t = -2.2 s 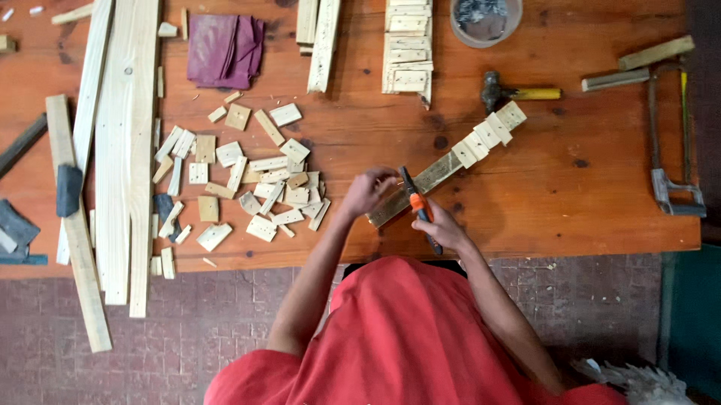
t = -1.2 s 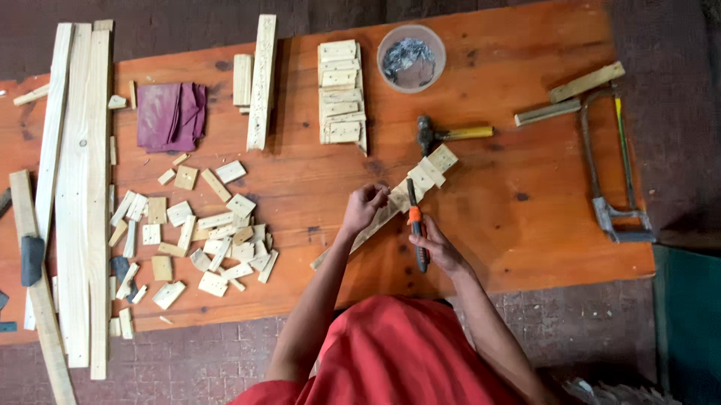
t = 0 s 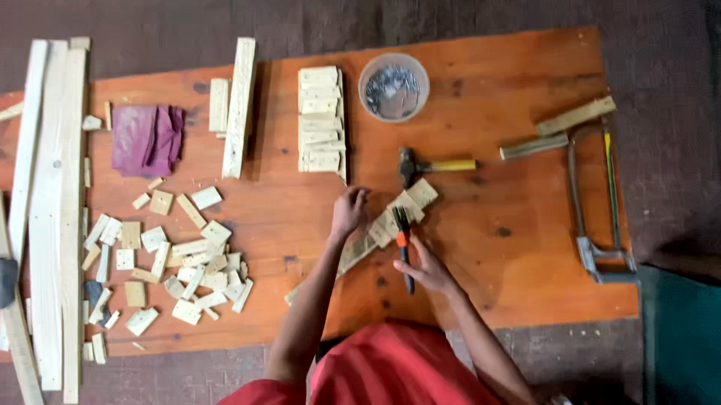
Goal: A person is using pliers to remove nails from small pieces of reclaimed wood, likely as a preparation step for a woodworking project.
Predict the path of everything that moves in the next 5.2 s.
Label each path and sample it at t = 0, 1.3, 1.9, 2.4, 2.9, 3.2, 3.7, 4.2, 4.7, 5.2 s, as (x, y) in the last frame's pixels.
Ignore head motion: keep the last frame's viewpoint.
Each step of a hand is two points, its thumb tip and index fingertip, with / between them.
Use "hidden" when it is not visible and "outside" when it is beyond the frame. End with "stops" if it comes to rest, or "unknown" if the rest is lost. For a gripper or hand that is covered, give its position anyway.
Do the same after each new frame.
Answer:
orange and black pliers: (402, 240) (383, 241) (384, 243) (383, 246) (383, 245) (383, 245) (382, 241) (380, 242) (386, 241) (387, 244)
left hand: (363, 191)/(369, 189) (367, 257)/(352, 237) (369, 257)/(351, 244) (368, 258)/(350, 243) (367, 244)/(349, 242) (371, 238)/(351, 239) (366, 235)/(350, 237) (367, 235)/(350, 238) (369, 243)/(351, 235) (366, 233)/(351, 236)
right hand: (387, 261)/(403, 228) (387, 273)/(402, 243) (384, 269)/(398, 247) (385, 260)/(396, 256) (386, 255)/(400, 254) (385, 254)/(401, 250) (386, 244)/(400, 247) (371, 271)/(396, 243) (382, 264)/(400, 244) (395, 254)/(401, 247)

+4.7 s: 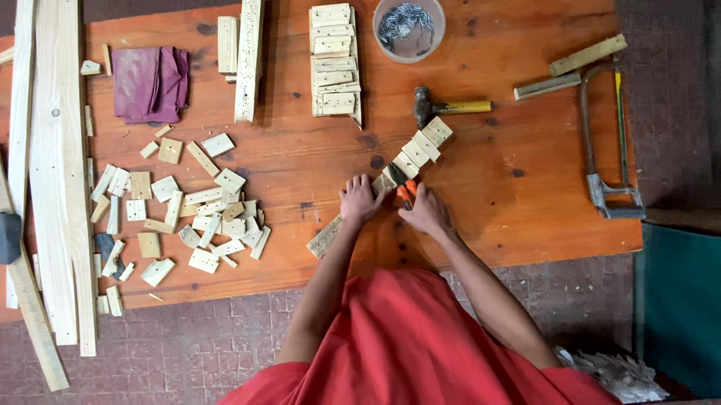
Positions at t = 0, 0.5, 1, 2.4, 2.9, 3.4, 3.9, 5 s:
orange and black pliers: (404, 188) (406, 190) (404, 190) (408, 190) (410, 183) (406, 197) (404, 186) (431, 151)
small metal nail: hidden hidden hidden hidden (392, 155) (388, 165) (389, 160) (394, 61)
left hand: (389, 189)/(368, 184) (386, 178)/(369, 185) (388, 175)/(371, 183) (390, 206)/(372, 189) (390, 203)/(373, 188) (389, 170)/(393, 169) (394, 162)/(395, 164) (397, 60)/(394, 60)
right hand: (401, 210)/(418, 191) (415, 199)/(419, 194) (406, 191)/(420, 194) (394, 207)/(408, 203) (401, 201)/(422, 191) (402, 216)/(412, 201) (398, 204)/(398, 193) (425, 170)/(423, 161)

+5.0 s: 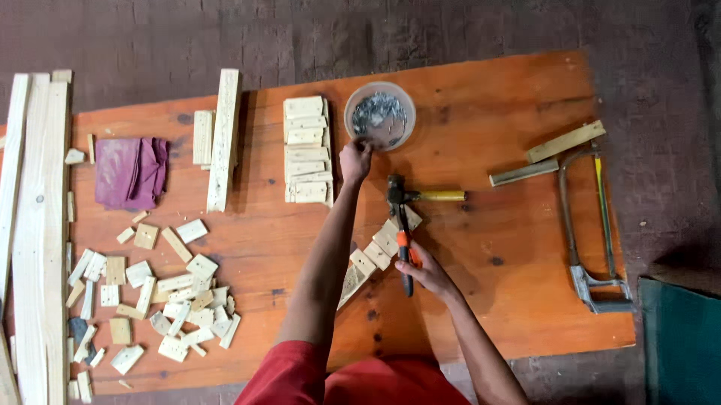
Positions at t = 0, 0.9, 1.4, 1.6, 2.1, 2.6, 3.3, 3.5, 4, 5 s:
orange and black pliers: (402, 241) (381, 267) (315, 304) (281, 317) (285, 319) (355, 312) (389, 265) (391, 264) (395, 277) (385, 280)
small rectangular wooden block: (363, 263) (359, 260) (289, 294) (240, 301) (174, 300) (200, 291) stops
left hand: (371, 143)/(369, 141) (354, 253)/(354, 252) (284, 295)/(288, 292) (235, 305)/(239, 301) (190, 304)/(184, 294) (289, 302)/(287, 289) (371, 285)/(350, 258) (368, 281)/(351, 263) (360, 283)/(352, 264) (370, 293)/(352, 275)
right hand: (395, 264)/(395, 249) (373, 285)/(375, 269) (306, 322)/(309, 307) (272, 335)/(276, 320) (269, 340)/(282, 320) (343, 336)/(352, 316) (385, 294)/(393, 273) (389, 295)/(395, 272) (395, 307)/(399, 285) (371, 307)/(387, 284)

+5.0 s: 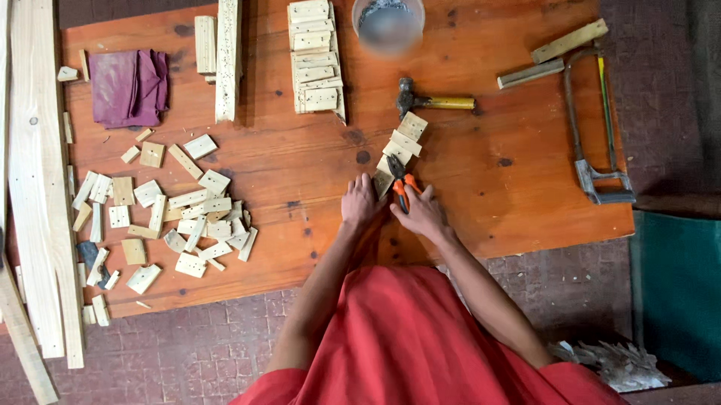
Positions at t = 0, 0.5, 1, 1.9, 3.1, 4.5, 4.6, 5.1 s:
long wooden strip with nailed blocks: (380, 187) (379, 188) (366, 194) (363, 187) stops
left hand: (387, 200)/(369, 184) (385, 203)/(369, 187) (379, 200)/(367, 183) (374, 201)/(365, 180) (381, 192)/(368, 174) (388, 170)/(382, 170) stops
right hand: (392, 208)/(405, 189) (396, 204)/(406, 186) (408, 206)/(414, 186) (408, 205)/(421, 200) (406, 208)/(417, 197) (406, 206)/(413, 196) (405, 205)/(413, 194) (398, 205)/(411, 204)

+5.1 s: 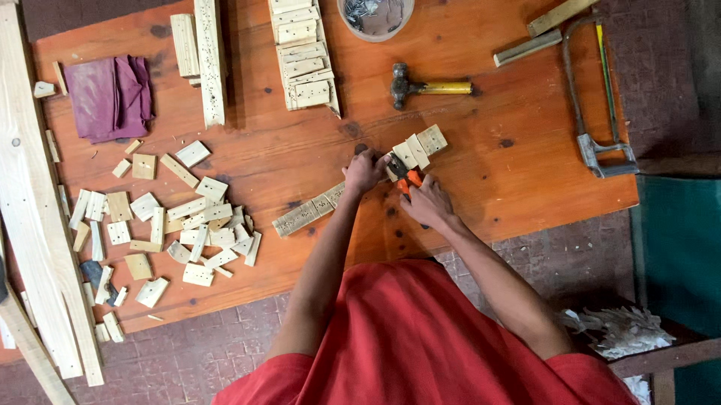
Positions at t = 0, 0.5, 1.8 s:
long wooden strip with nailed blocks: (359, 182) (361, 180) (376, 189)
left hand: (390, 158)/(378, 163) (377, 186)/(375, 161) (390, 171)/(371, 166)
right hand: (399, 197)/(412, 194) (400, 195)/(412, 202) (380, 204)/(397, 199)

